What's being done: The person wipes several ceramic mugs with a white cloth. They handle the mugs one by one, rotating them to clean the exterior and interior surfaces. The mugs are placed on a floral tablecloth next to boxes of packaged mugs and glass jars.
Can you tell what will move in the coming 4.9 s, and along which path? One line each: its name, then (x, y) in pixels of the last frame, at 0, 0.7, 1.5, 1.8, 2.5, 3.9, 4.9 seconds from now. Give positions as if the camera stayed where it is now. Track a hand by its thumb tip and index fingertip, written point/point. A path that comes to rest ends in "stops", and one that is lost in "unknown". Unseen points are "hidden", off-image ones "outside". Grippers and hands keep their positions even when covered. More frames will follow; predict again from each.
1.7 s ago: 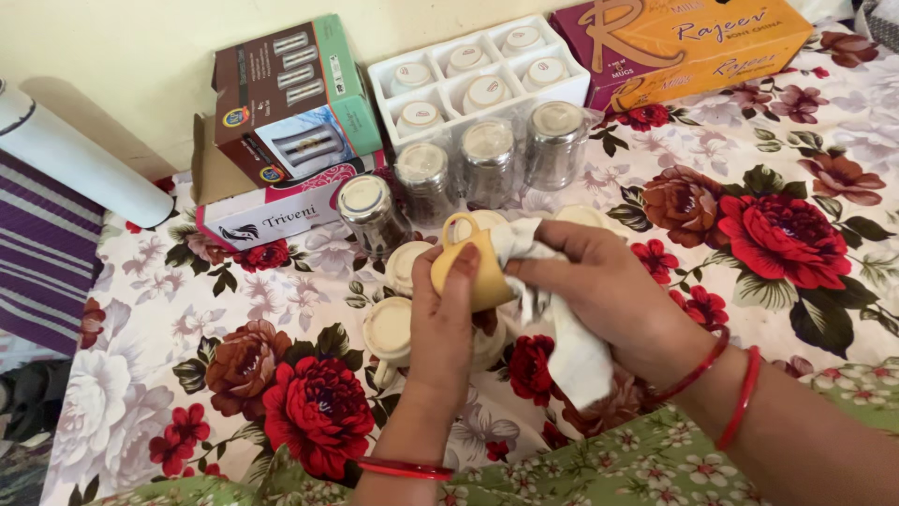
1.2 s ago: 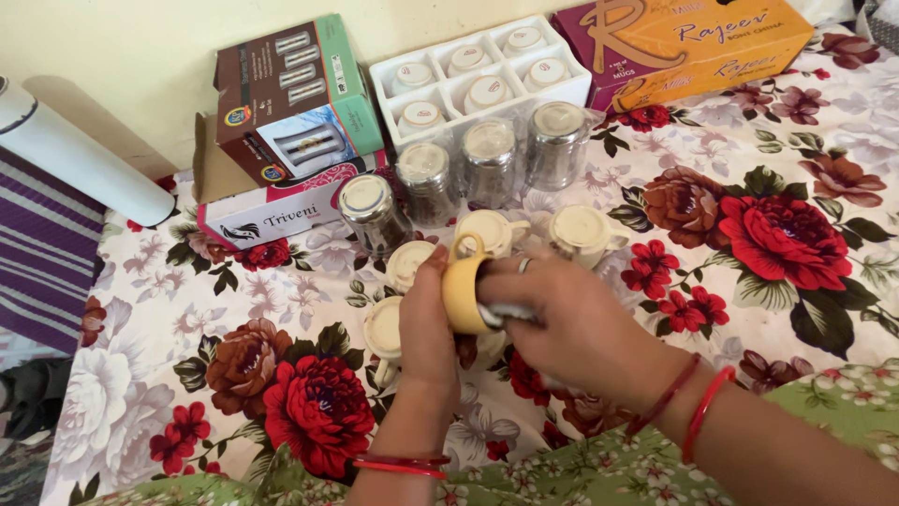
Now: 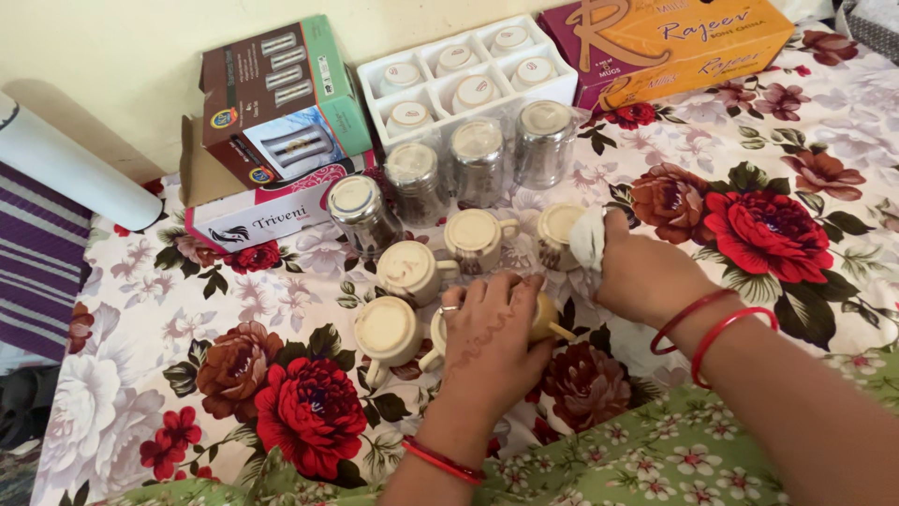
cream mug with brown pattern: (559, 235) (571, 227) (467, 206) (466, 251) (457, 267) (458, 260) (454, 233)
white cloth: (589, 239) (542, 237) (539, 261) (545, 281) (504, 291) (493, 281) (524, 299)
left hand: (546, 343)/(540, 276) (570, 346)/(520, 268) (454, 260)/(471, 250) (417, 263)/(445, 254) (419, 261)/(443, 258) (403, 251)/(490, 242) (406, 252)/(438, 242)
right hand: (608, 288)/(623, 238) (554, 276)/(546, 201) (493, 267)/(495, 227) (528, 234)/(535, 179) (516, 299)/(490, 286) (484, 284)/(478, 231) (503, 247)/(512, 223)

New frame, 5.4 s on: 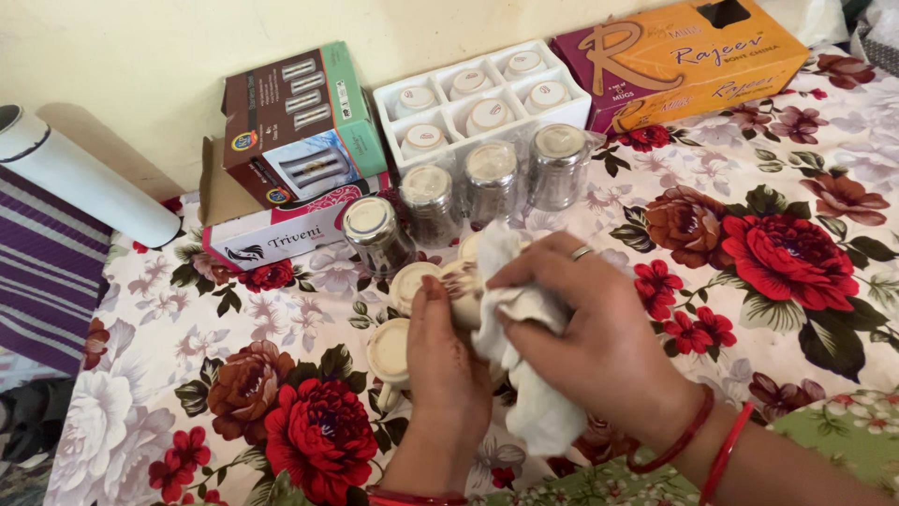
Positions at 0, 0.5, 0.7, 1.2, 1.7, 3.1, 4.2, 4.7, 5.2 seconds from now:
cream mug with brown pattern: (465, 288) (476, 345) (506, 323) (470, 271) (480, 307) (481, 281) (500, 298) (483, 318) (488, 287)
white cloth: (525, 344) (486, 300) (535, 352) (545, 343) (553, 362) (564, 363) (585, 347) (492, 307) (571, 363)
left hand: (432, 293)/(452, 283) (407, 285)/(480, 263) (488, 283)/(502, 283) (406, 268)/(467, 246) (443, 277)/(474, 267) (462, 279)/(466, 257) (491, 279)/(489, 256) (456, 273)/(488, 319) (468, 272)/(476, 260)
right hand: (505, 321)/(503, 288) (489, 340)/(470, 286) (518, 270)/(531, 266) (527, 263)/(504, 239) (532, 312)/(509, 288) (535, 313)/(509, 287) (552, 290)/(532, 293) (532, 335)/(494, 323) (533, 298)/(505, 294)

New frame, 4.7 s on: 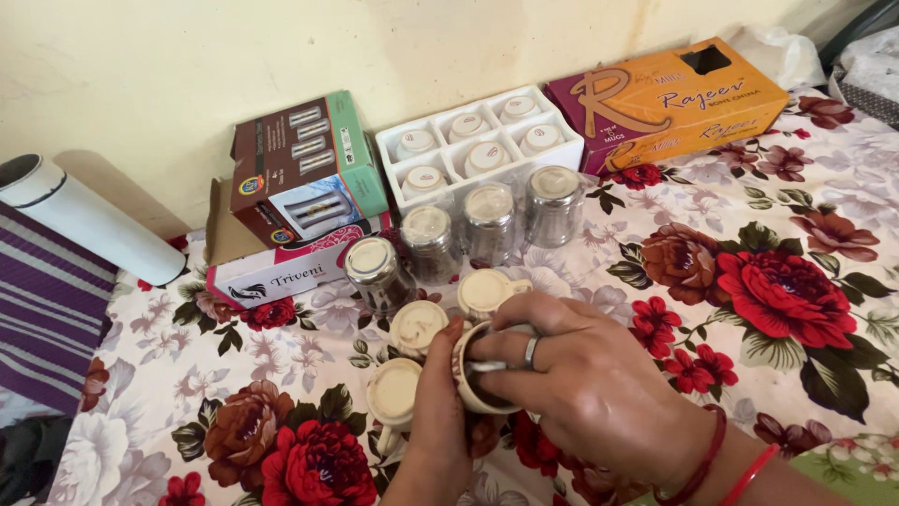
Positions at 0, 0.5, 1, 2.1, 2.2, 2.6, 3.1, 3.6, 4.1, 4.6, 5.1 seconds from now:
cream mug with brown pattern: (480, 368) (485, 337) (466, 372) (507, 362) (509, 365) (511, 383) (494, 397) (447, 355) (455, 361) (469, 362) (481, 372)
white cloth: (489, 364) (571, 416) (479, 378) (542, 385) (551, 373) (574, 353) (508, 350) (488, 371) (491, 407) (509, 403) (512, 411)
left hand: (453, 321)/(486, 369) (465, 322)/(473, 308) (438, 327)/(476, 357) (480, 344)/(494, 323) (484, 347)/(499, 325) (484, 365)/(513, 338) (472, 357)/(492, 337) (418, 339)/(455, 321) (412, 335)/(450, 336) (427, 333)/(461, 323) (448, 321)/(496, 351)
right hand: (529, 393)/(490, 382) (530, 347)/(502, 342) (525, 413)/(480, 393) (523, 313)/(514, 292) (542, 296)/(524, 289) (557, 302)/(530, 316) (531, 382)/(492, 330) (514, 401)/(485, 368) (495, 427)/(470, 395) (523, 415)/(492, 384) (529, 402)/(485, 373)

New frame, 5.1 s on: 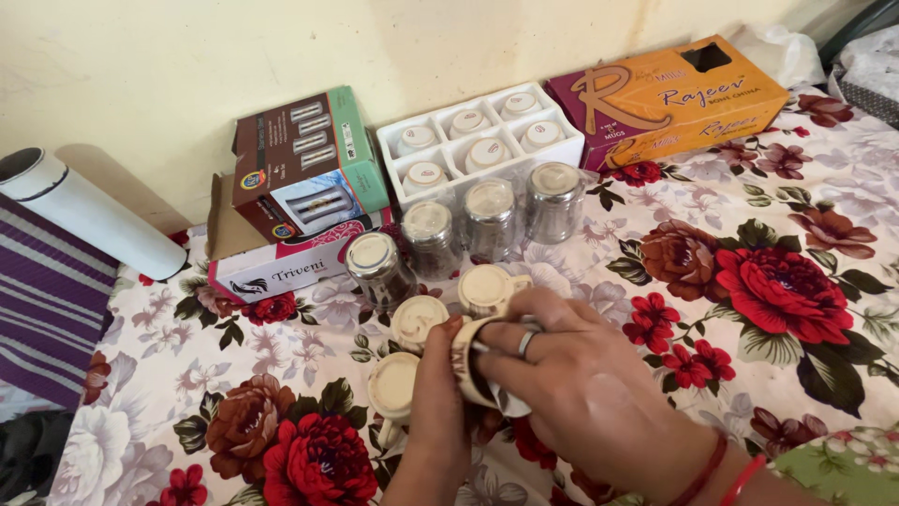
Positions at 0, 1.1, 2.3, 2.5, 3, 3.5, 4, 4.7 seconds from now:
cream mug with brown pattern: (480, 363) (473, 337) (516, 355) (470, 339) (489, 364) (513, 366) (542, 365) (512, 365)
white cloth: (511, 399) (503, 351) (568, 361) (482, 329) (494, 317) (546, 339) (588, 388) (543, 344)
left hand: (449, 313)/(496, 343) (520, 353)/(468, 297) (554, 390)/(437, 282) (543, 369)/(434, 281) (547, 387)/(444, 279) (540, 393)/(461, 283) (563, 401)/(487, 283) (531, 390)/(476, 281)
right hand: (528, 390)/(484, 361) (500, 354)/(499, 334) (552, 310)/(549, 281) (512, 381)/(492, 345) (519, 349)/(506, 319) (537, 320)/(546, 284) (554, 304)/(555, 299) (536, 325)/(546, 285)

